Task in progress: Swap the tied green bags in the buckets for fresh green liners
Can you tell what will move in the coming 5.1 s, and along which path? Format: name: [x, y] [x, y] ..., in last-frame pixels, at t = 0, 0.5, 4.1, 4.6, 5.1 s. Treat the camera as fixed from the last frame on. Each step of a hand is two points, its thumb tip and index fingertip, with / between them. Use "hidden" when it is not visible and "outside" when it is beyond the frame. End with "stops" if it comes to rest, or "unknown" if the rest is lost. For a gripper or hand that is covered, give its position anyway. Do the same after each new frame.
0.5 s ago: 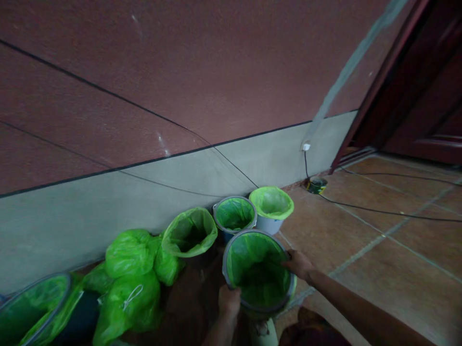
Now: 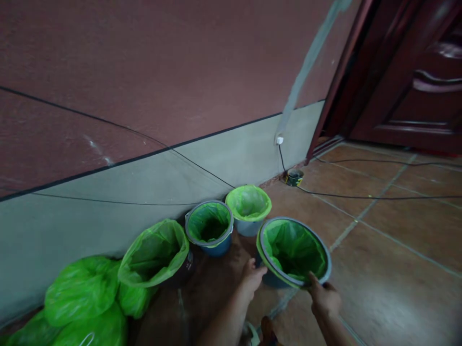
grey-rimmed blue bucket with green liner: [292, 254] [290, 235] [288, 237] [273, 243] [256, 250]
left hand: [267, 268]/[260, 260] [203, 244]/[200, 241] unknown
right hand: [311, 272]/[310, 282] [314, 246]/[320, 252] [294, 254]/[296, 257] unknown

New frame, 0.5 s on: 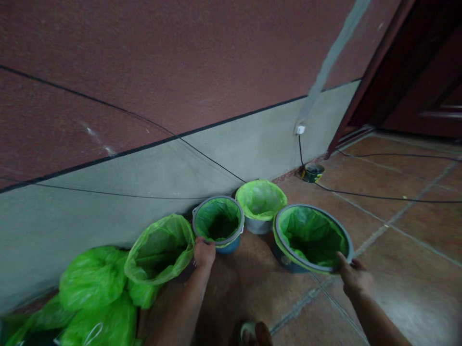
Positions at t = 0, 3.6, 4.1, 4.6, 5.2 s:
grey-rimmed blue bucket with green liner: [311, 240] [312, 245] [294, 251] [273, 259] hidden
right hand: [340, 254]/[345, 261] [315, 263]/[317, 266] unknown

